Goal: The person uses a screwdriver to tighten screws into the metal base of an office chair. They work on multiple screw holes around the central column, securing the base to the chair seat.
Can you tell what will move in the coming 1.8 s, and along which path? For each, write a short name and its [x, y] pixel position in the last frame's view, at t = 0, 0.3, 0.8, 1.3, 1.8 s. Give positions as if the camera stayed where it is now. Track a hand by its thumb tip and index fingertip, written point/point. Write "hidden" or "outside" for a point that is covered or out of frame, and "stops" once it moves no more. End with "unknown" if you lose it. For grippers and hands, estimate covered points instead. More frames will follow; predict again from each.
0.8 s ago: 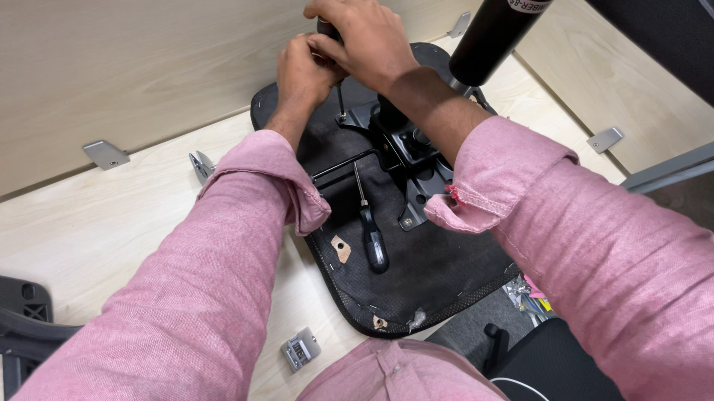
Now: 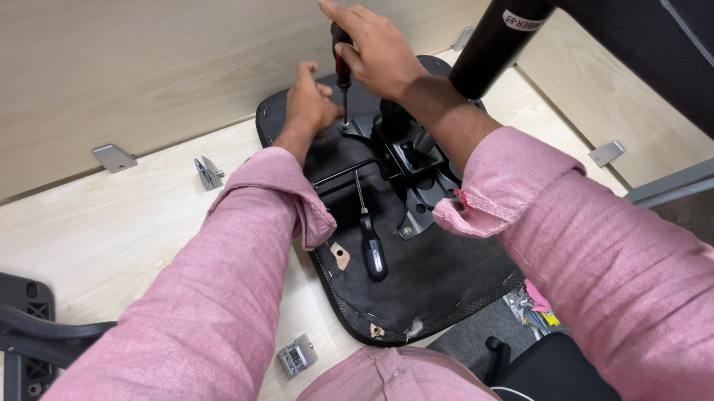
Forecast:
red and black handled screwdriver: [343, 71] [333, 76] [327, 80] [336, 78] [335, 79]
left hand: [344, 112]/[315, 69] [340, 142]/[313, 106] [337, 154]/[321, 105] stops
right hand: [339, 48]/[322, 6] [315, 56]/[309, 19] [303, 52]/[299, 29] [315, 55]/[314, 22] [314, 56]/[317, 25]

